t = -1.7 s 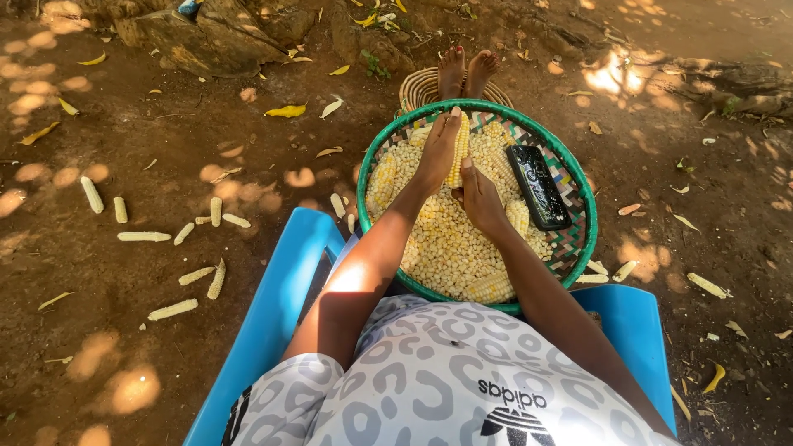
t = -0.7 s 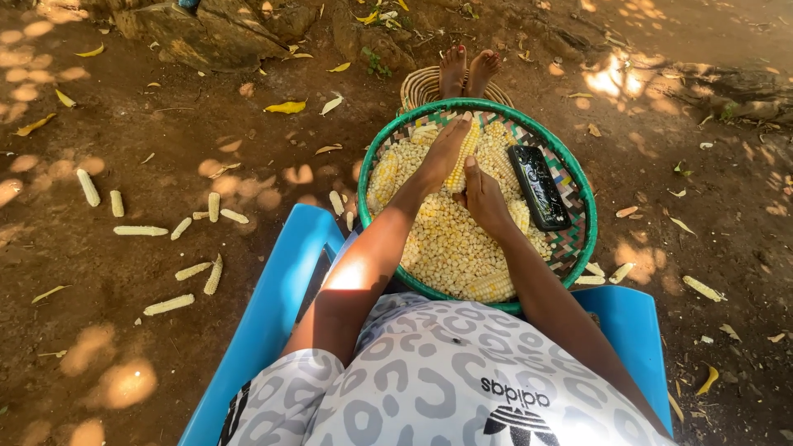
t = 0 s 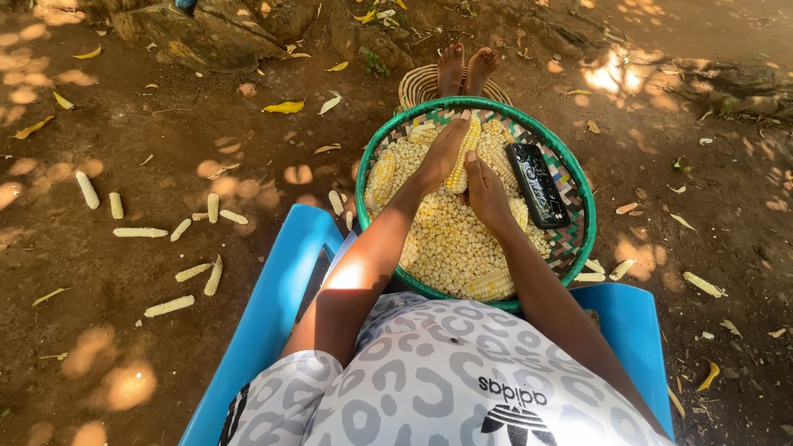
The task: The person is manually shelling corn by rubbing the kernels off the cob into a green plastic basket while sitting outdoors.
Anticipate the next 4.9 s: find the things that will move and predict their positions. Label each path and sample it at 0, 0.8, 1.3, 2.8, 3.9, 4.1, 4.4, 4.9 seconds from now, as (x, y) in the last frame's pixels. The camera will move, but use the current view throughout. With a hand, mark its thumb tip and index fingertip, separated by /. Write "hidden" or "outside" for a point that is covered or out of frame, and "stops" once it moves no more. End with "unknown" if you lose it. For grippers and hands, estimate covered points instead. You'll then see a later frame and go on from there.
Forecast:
partly shelled yellow corn cob: (465, 154) (467, 159) (466, 162) (472, 175) (482, 163) (482, 163) (478, 164) (476, 159)
left hand: (468, 114)/(458, 116) (474, 120)/(469, 121) (472, 122)/(469, 121) (484, 130)/(478, 132) (491, 134)/(483, 125) (487, 128)/(483, 128) (485, 127)/(485, 124) (477, 121)/(477, 122)
right hand: (470, 158)/(472, 155) (471, 152)/(478, 155) (486, 149)/(486, 148) (481, 140)/(489, 143) (496, 139)/(502, 136) (497, 146)/(499, 139) (490, 148)/(498, 144) (498, 150)/(497, 143)

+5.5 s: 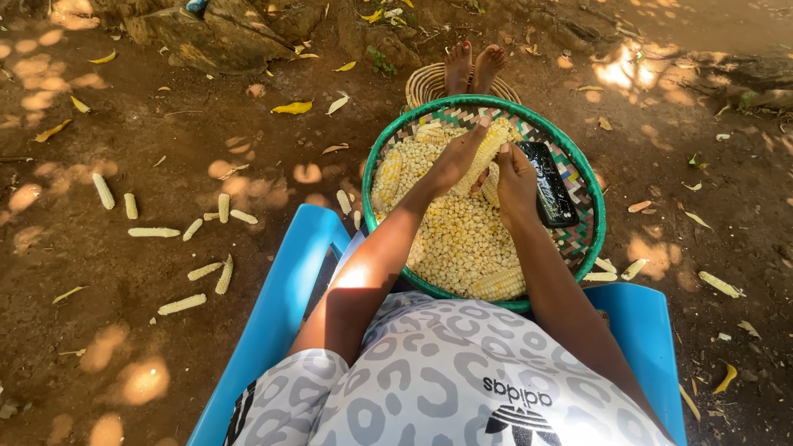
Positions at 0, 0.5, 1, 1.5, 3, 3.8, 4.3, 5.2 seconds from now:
partly shelled yellow corn cob: (482, 156) (481, 163) (487, 163) (488, 162) (485, 170) (488, 171) (477, 165) (487, 165)
left hand: (486, 120)/(484, 122) (490, 126)/(489, 126) (496, 131)/(498, 126) (493, 131)/(497, 123) (496, 132)/(485, 132) (495, 135)/(490, 133) (470, 123)/(472, 125) (484, 129)/(487, 127)
right hand: (500, 147)/(499, 138) (503, 143)/(494, 139) (519, 139)/(515, 139) (496, 142)/(508, 136) (500, 144)/(495, 139) (500, 145)/(481, 148) (488, 148)/(492, 145) (501, 144)/(478, 158)

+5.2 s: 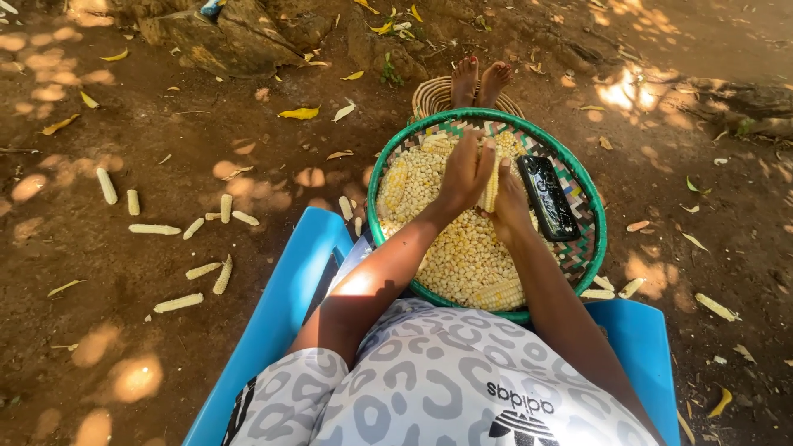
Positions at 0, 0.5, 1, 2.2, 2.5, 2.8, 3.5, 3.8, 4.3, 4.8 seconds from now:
partly shelled yellow corn cob: (492, 177) (478, 161) (490, 172) (464, 157) (464, 156) (462, 157) (471, 158) (461, 155) (457, 156) (467, 163)
left hand: (492, 142)/(493, 140) (455, 127)/(469, 135) (483, 134)/(493, 142) (434, 125)/(446, 127) (435, 127)/(445, 132) (433, 124)/(448, 137) (443, 125)/(456, 142) (429, 125)/(445, 138) (426, 136)/(440, 142) (457, 127)/(470, 144)
right hand: (507, 157)/(483, 170) (503, 164)/(483, 170) (512, 162)/(479, 183) (492, 167)/(474, 168) (484, 170)/(471, 173) (486, 170)/(466, 180) (505, 169)/(483, 173) (484, 167)/(470, 168) (484, 169)/(472, 161) (485, 169)/(466, 176)

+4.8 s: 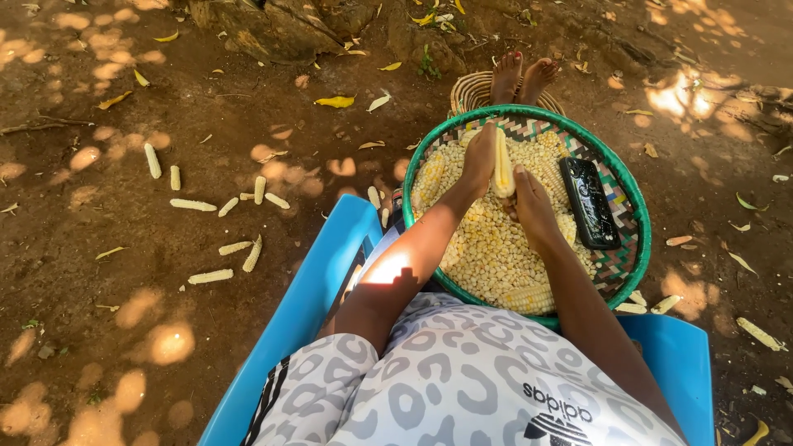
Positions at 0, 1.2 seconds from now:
left hand: (495, 124)/(506, 141) (485, 122)/(481, 146)
right hand: (521, 169)/(500, 175) (534, 160)/(522, 168)

